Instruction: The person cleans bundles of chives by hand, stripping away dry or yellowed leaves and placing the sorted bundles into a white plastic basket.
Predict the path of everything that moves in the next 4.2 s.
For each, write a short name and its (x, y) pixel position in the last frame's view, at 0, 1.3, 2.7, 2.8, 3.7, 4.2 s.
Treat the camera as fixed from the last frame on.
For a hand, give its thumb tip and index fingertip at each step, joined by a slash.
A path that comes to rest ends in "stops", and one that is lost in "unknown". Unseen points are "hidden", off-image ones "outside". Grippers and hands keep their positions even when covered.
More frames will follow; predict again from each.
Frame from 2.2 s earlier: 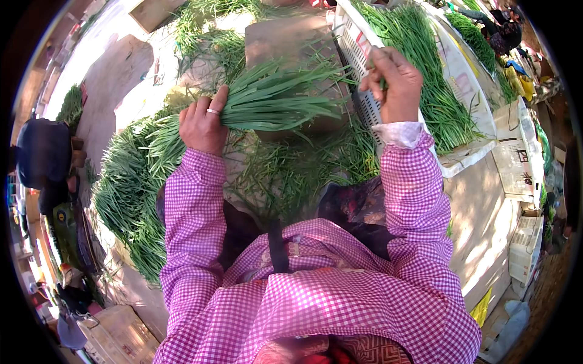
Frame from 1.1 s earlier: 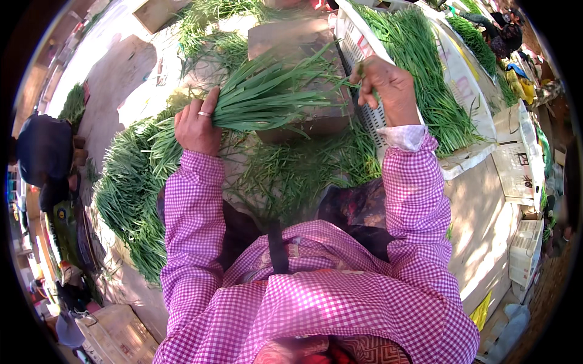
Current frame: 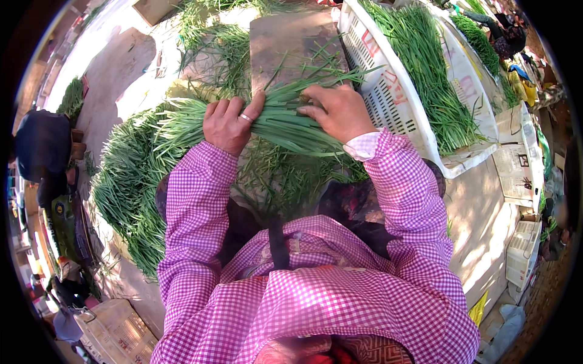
bundle of green chives: (260, 118) (250, 112) (270, 134) (268, 134) (235, 96) (244, 108)
left hand: (244, 112)/(264, 92) (226, 105)/(242, 85) (254, 122)/(274, 107) (253, 122)/(272, 105) (254, 111)/(250, 100) (256, 108)/(259, 115)
right hand: (305, 111)/(310, 97) (357, 59)/(359, 66) (346, 64)/(347, 72) (352, 63)/(353, 71) (375, 52)/(366, 49) (367, 63)/(364, 65)

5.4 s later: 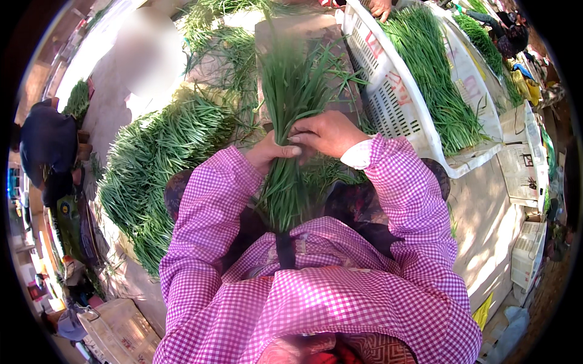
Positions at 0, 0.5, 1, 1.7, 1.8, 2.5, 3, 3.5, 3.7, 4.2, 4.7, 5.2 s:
left hand: (297, 140)/(311, 132) (300, 139)/(298, 132) (310, 144)/(307, 134) (306, 136)/(303, 130) (306, 134)/(303, 128) (304, 132)/(298, 128) (309, 135)/(304, 129) (304, 132)/(300, 130) (303, 132)/(302, 129) (301, 136)/(302, 130) (308, 147)/(306, 140) (302, 142)/(304, 136)
right hand: (296, 139)/(295, 135) (300, 109)/(300, 99) (303, 112)/(311, 96) (301, 113)/(307, 106) (300, 112)/(305, 107) (312, 94)/(317, 83) (302, 105)/(309, 98) (300, 113)/(310, 100) (313, 102)/(315, 97) (358, 67)/(353, 73) (330, 85)/(334, 68) (365, 60)/(361, 58)

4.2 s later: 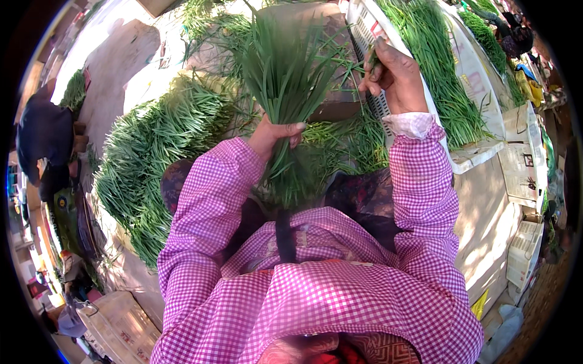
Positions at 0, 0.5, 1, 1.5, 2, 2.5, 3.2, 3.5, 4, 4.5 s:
bundle of green chives: (285, 109) (296, 115) (292, 111) (292, 113) (290, 113) (287, 113) (291, 113) (278, 108) (277, 98) (264, 96)
left hand: (305, 125)/(305, 118) (311, 137)/(308, 129) (306, 131)/(307, 125) (306, 134)/(307, 124) (303, 135)/(306, 126) (302, 132)/(304, 130) (305, 134)/(304, 129) (299, 124)/(295, 118) (297, 122)/(294, 105) (249, 95)/(242, 78)
right hand: (367, 55)/(361, 62) (337, 73)/(342, 55) (374, 49)/(370, 47) (375, 47)/(373, 39) (326, 88)/(324, 75) (331, 84)/(333, 76) (342, 71)/(343, 65) (362, 54)/(361, 49) (335, 75)/(335, 74) (380, 46)/(374, 43)

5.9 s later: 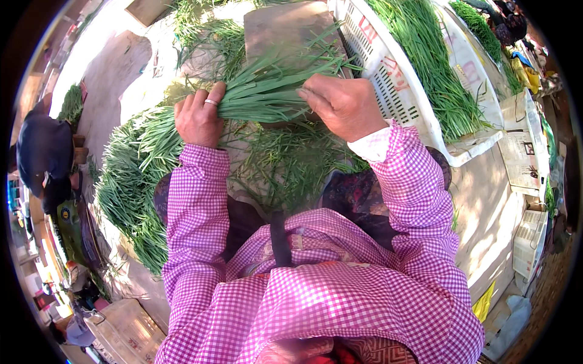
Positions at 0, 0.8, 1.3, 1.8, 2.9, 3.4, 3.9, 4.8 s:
bundle of green chives: (241, 100) (246, 104) (239, 102) (225, 96) (233, 104) (248, 117) (256, 127) (255, 127)
left hand: (214, 101)/(223, 83) (218, 99)/(224, 81) (212, 101)/(217, 81) (200, 104)/(202, 80) (211, 101)/(216, 79) (230, 106)/(241, 88) (245, 115)/(259, 99) (241, 112)/(253, 96)
right hand: (302, 97)/(311, 90) (336, 76)/(338, 71) (380, 40)/(374, 37) (313, 104)/(314, 91) (330, 72)/(324, 81) (320, 84)/(322, 82) (374, 37)/(367, 35) (332, 88)/(334, 82)

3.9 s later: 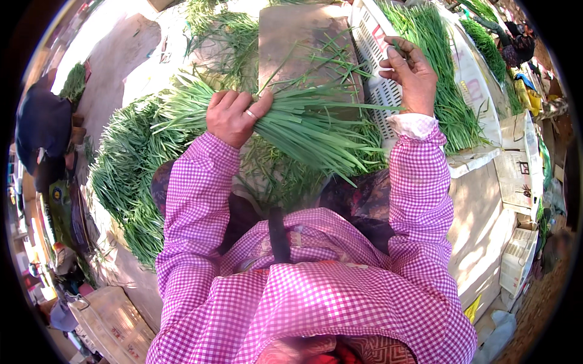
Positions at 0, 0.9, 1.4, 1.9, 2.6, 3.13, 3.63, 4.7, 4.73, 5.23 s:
bundle of green chives: (271, 118) (270, 118) (271, 117) (262, 125) (112, 147) (120, 150) (118, 159) stops
left hand: (256, 106)/(273, 92) (252, 104)/(268, 89) (256, 105)/(271, 91) (269, 111)/(282, 101) (122, 130)/(127, 117) (120, 157)/(124, 145) (127, 173)/(136, 147) (150, 150)/(149, 139) (152, 149)/(151, 138) (156, 142)/(153, 139)
right hand: (392, 47)/(386, 44) (345, 90)/(346, 84) (359, 63)/(360, 48) (337, 90)/(338, 89) (330, 112)/(333, 111) (324, 147)/(327, 142) (316, 150)/(317, 146) (350, 182)/(343, 167) stops

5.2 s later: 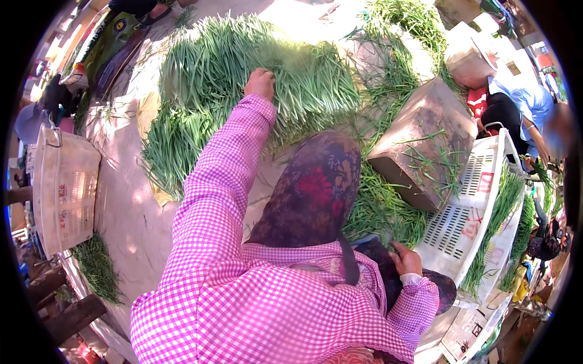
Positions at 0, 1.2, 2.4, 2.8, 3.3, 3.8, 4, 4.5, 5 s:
left hand: (272, 80)/(271, 75) (284, 104)/(289, 94) (339, 149)/(344, 142) (333, 153)/(338, 145) (344, 157)/(349, 149) (340, 155)/(347, 148) (340, 156)/(346, 148) (343, 160)/(348, 151) (342, 160)/(347, 151)
right hand: (390, 255)/(394, 244) (423, 261)/(421, 249) (475, 282)/(483, 280) (463, 274)/(470, 274) (462, 275)/(467, 274) (463, 275)/(468, 276) (462, 275)/(466, 274) (477, 272)/(477, 270) (469, 274)/(473, 270)

